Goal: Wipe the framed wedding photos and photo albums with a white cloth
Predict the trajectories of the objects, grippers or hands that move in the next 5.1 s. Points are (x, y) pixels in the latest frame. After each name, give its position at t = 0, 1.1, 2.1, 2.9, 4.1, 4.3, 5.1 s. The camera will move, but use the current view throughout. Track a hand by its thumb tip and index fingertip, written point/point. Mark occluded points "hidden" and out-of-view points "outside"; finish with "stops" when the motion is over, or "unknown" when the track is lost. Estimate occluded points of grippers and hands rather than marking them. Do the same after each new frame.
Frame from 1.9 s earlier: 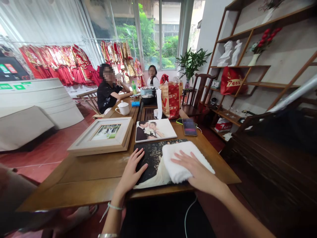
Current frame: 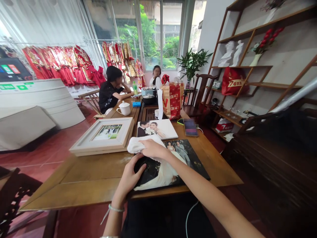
white cloth: (146, 144) (190, 167) (194, 171) (189, 173) (178, 184) (176, 158) (177, 193)
right hand: (143, 151)/(135, 146) (199, 183)/(178, 166) (202, 187)/(180, 171) (198, 193)/(174, 173) (189, 208)/(161, 185) (182, 176)/(162, 158) (197, 229)/(157, 201)

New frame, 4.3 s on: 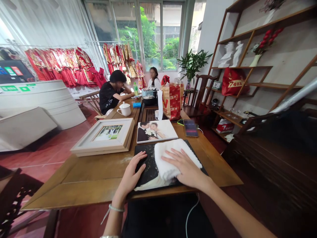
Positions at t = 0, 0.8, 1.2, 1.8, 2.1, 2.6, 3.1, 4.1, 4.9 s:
white cloth: (176, 158) (176, 192) (172, 156) (169, 188) (169, 179) (153, 193) (181, 159) (185, 150) (182, 140)
left hand: (145, 164)/(148, 156) (145, 163)/(147, 155) (145, 164)/(147, 155) (141, 160)/(145, 155) (141, 161)/(145, 155) (132, 155)/(139, 150) (145, 166)/(146, 155) stops
right hand: (182, 175)/(162, 158) (195, 227)/(157, 200) (177, 172)/(158, 156) (179, 217)/(150, 191) (181, 202)/(153, 180) (147, 223)/(135, 192) (184, 175)/(168, 159) (191, 166)/(173, 152) (186, 149)/(174, 138)

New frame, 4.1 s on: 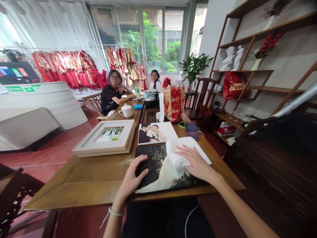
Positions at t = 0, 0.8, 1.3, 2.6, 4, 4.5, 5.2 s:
white cloth: (186, 153) (183, 142) (193, 176) (188, 182) (176, 152) (177, 165) (172, 147)
right hand: (192, 168)/(174, 154) (187, 151)/(174, 141) (203, 198)/(177, 176) (197, 205)/(171, 181) (178, 166)/(163, 151) (178, 184)/(162, 162) (171, 159)/(160, 146)

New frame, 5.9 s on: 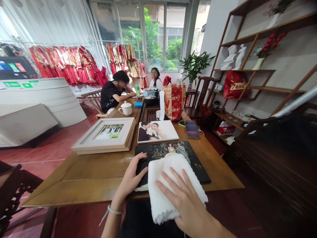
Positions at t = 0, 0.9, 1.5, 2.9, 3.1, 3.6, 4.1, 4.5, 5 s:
white cloth: (175, 185) (172, 178) (170, 163) (149, 146) (147, 147) (182, 143) (193, 172) (182, 140) (194, 175)
left hand: (146, 166)/(147, 157) (146, 166)/(147, 157) (139, 159)/(146, 156) (145, 166)/(148, 163) stops
right hand: (183, 217)/(156, 184) (171, 202)/(154, 175) (160, 177)/(157, 157) (147, 153)/(144, 153) (145, 154)/(141, 153) (181, 153)/(172, 142) (203, 197)/(177, 173) (183, 149)/(172, 139) (204, 201)/(177, 176)

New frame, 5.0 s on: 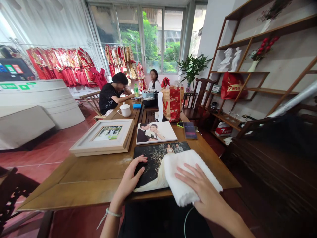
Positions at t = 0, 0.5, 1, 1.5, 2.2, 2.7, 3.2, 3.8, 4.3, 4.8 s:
white cloth: (190, 175) (176, 146) (178, 188) (174, 144) (183, 187) (171, 154) (184, 184) (166, 153) (182, 169) (159, 147)
right hand: (199, 199)/(174, 176) (179, 158)/(163, 146) (188, 215)/(159, 190) (166, 155)/(162, 143) (191, 214)/(165, 189) (162, 170)/(156, 153) (197, 212)/(168, 188) (161, 169)/(152, 153) (191, 192)/(166, 172) (156, 158)/(147, 149)

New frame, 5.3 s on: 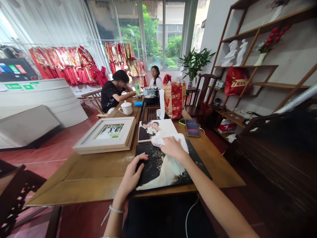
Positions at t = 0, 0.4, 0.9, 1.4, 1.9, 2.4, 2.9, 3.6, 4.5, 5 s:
white cloth: (170, 142) (149, 143) (172, 160) (170, 193) (182, 141) (177, 181) (183, 140) (195, 173) (185, 180) (171, 148)
left hand: (144, 163)/(148, 160) (144, 163)/(147, 160) (144, 161)/(148, 159) (143, 160)/(144, 154) stops
right hand: (160, 146)/(161, 144) (141, 151)/(140, 146) (163, 172)/(158, 158) (172, 228)/(152, 204) (175, 150)/(169, 140) (186, 210)/(159, 185) (179, 151)/(171, 140) (202, 198)/(176, 175) (191, 205)/(165, 182) (164, 162)/(157, 148)

